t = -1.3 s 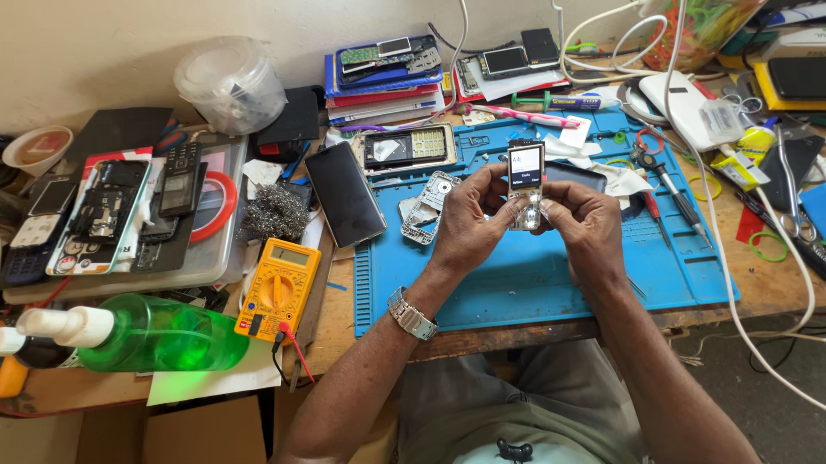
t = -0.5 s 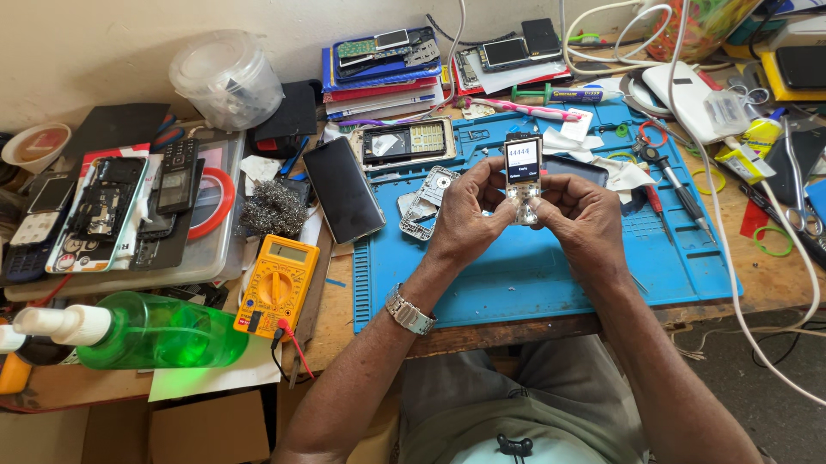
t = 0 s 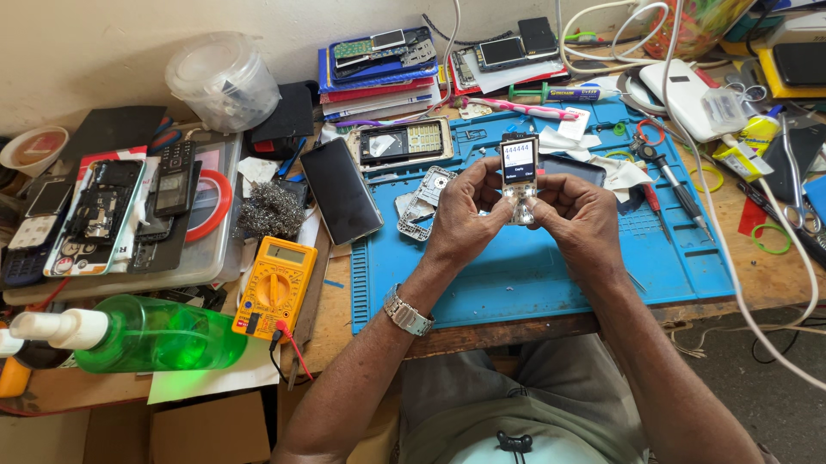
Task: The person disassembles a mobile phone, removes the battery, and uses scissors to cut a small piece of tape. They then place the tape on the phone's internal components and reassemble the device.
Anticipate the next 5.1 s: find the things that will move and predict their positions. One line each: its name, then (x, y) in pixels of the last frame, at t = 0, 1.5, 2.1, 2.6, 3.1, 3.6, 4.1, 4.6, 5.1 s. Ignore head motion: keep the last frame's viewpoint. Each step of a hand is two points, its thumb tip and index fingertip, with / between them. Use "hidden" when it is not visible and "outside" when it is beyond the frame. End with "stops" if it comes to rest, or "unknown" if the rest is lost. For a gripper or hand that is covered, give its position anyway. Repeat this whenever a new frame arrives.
bare phone circuit board with screen: (519, 182) (515, 182) (516, 177) (516, 178) (505, 179) (495, 177) (509, 169) stops
left hand: (518, 200)/(515, 168) (512, 199)/(511, 167) (514, 195)/(512, 163) (510, 196)/(511, 162) (504, 195)/(504, 167) (494, 196)/(495, 166) (504, 188)/(507, 155) stops
right hand: (526, 202)/(525, 185) (531, 207)/(523, 186) (529, 202)/(525, 179) (532, 209)/(523, 180) (581, 180)/(573, 165) (735, 7)/(730, 16) (575, 147)/(566, 139) (530, 186)/(520, 178) (527, 187)/(517, 172)

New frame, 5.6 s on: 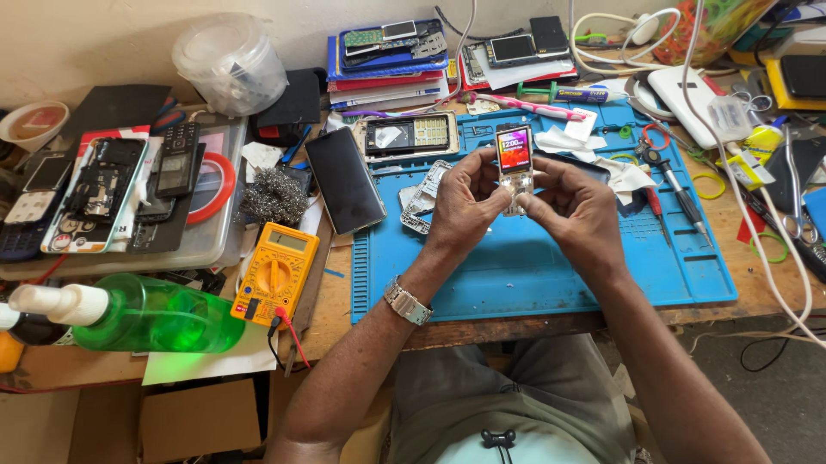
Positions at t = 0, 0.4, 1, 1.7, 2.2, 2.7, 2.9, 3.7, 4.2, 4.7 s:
bare phone circuit board with screen: (516, 170) (504, 167) (527, 138) (544, 194) (523, 227) (453, 268) (452, 261) (462, 271) stops
white phone battery: hidden hidden (515, 207) (509, 229) stops
left hand: (514, 189)/(515, 157) (492, 161)/(504, 153) (509, 189)/(519, 183) (549, 195)/(546, 178) (526, 217)/(524, 221) (450, 261)/(445, 254) (443, 264)/(441, 245) (437, 297)/(430, 279) (439, 301)/(432, 285) (423, 319)/(418, 299)
right hand: (520, 200)/(529, 157) (501, 207)/(525, 158) (537, 158)/(553, 125) (573, 170)/(561, 190) (619, 217)/(620, 202) (642, 216)/(643, 203) (625, 213)/(623, 200) (584, 175)/(583, 161) (572, 168)/(569, 156) (531, 145)/(538, 145)

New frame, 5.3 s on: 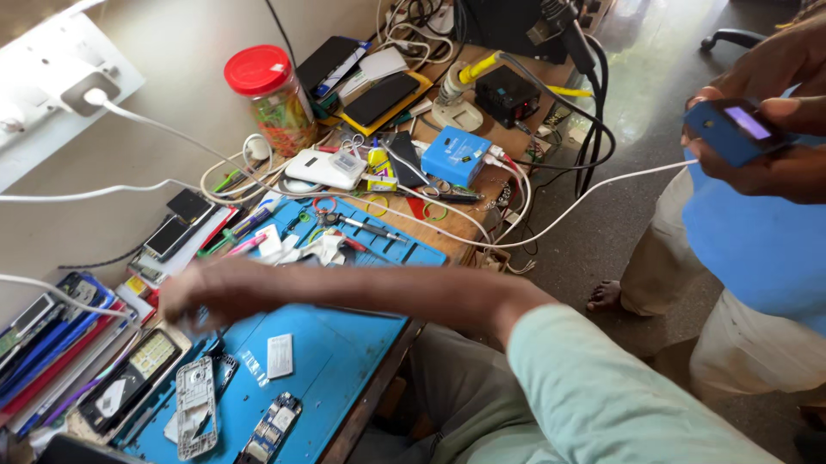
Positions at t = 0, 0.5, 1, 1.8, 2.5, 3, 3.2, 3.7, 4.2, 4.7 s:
small piece of blue tape: hidden hidden hidden outside (375, 398) (387, 447) (382, 459) (387, 442) (410, 426) outside
left hand: (340, 430)/(329, 413) (340, 406)/(331, 391) (340, 427)/(331, 411) (329, 441)/(318, 425) (368, 418)/(376, 400) (385, 453)/(386, 447) outside/(373, 463) (371, 463)/(370, 463) (395, 455)/(384, 435) (271, 463)/outside
right hand: (201, 336)/(195, 330) (342, 439)/(328, 434) (367, 440)/(352, 437) (455, 354)/(447, 337) (517, 256)/(523, 189) (396, 446)/(390, 431) (390, 449)/(392, 440) (407, 424)/(412, 415) (427, 420)/(427, 411) (358, 313)/(350, 299)

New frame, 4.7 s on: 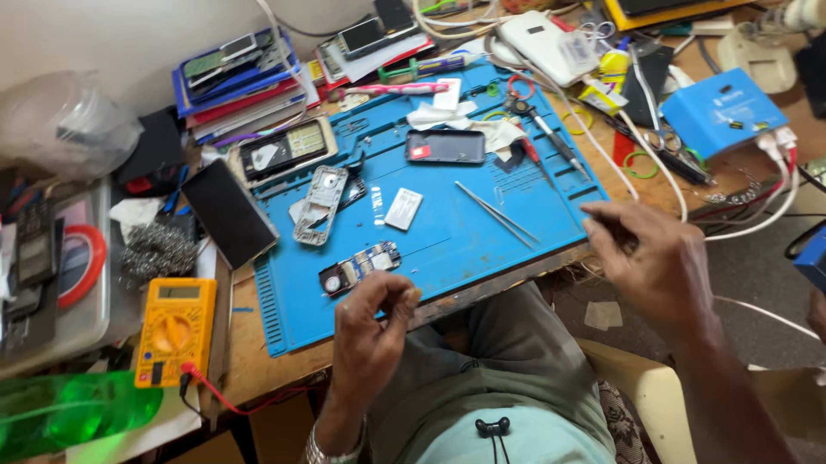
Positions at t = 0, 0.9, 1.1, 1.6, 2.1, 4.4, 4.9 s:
small piece of blue tape: (416, 294) (465, 275) (482, 277) (506, 264) (493, 269) hidden hidden
left hand: (421, 290)/(415, 292) (464, 274)/(463, 272) (475, 284)/(472, 281) (471, 278)/(466, 257) (479, 270)/(476, 271) unknown
right hand: (582, 232)/(582, 212) (587, 238)/(586, 211) (501, 286)/(500, 267) (520, 253)/(516, 252) (512, 269)/(509, 260) (650, 365)/(701, 304) (636, 364)/(684, 306)

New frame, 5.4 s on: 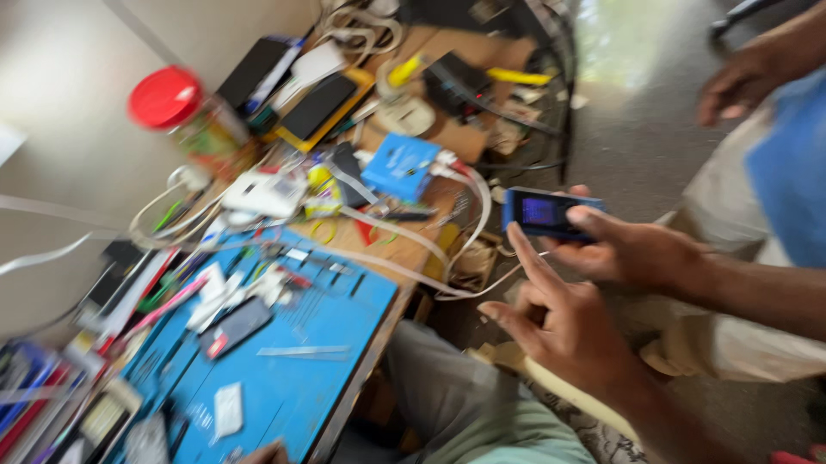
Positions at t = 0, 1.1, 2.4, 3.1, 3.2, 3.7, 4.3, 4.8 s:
small piece of blue tape: hidden hidden hidden hidden hidden (275, 359) (284, 373) (291, 382)
small steel scissors: (305, 143) (305, 143) hidden (284, 330) (287, 332) (352, 286) (352, 379) (336, 386)
right hand: (490, 315)/(517, 233) (390, 180)/(390, 177) (299, 168)/(290, 173) (310, 325)/(300, 315) (314, 326)/(303, 319) (379, 292)/(357, 295) (370, 399)/(357, 373) (358, 418)/(351, 383)

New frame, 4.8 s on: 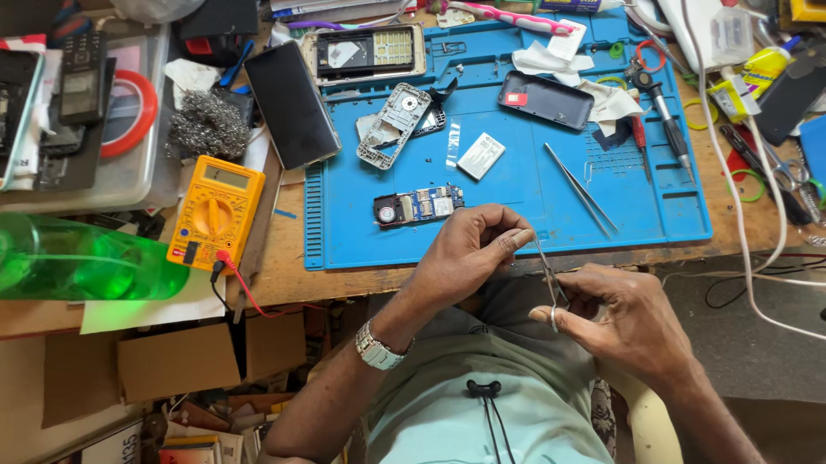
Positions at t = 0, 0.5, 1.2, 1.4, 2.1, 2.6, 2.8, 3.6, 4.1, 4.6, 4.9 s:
small piece of blue tape: (536, 235) (541, 237) (519, 194) (519, 199) (535, 232) (529, 206) (533, 206) (525, 203) stops
small steel scissors: (550, 277) (551, 276) (581, 255) (579, 251) (552, 256) (566, 240) (585, 216) (585, 204) (577, 207) (531, 251) (531, 247)
left hand: (529, 235)/(530, 239) (530, 237)/(530, 242) (509, 219)/(517, 200) (506, 205)/(515, 193) (538, 218)/(529, 215) (512, 197)/(521, 189) (518, 203)/(518, 191) (514, 208)/(511, 196) stops
right hand: (538, 316)/(552, 285) (536, 311)/(552, 288) (572, 281)/(571, 262) (567, 277)/(574, 264) (550, 293)/(562, 258) (547, 266)/(560, 235) (541, 235)/(554, 216) (535, 222)/(546, 210) (538, 236)/(548, 213) (509, 293)/(527, 253) (510, 288)/(525, 252)

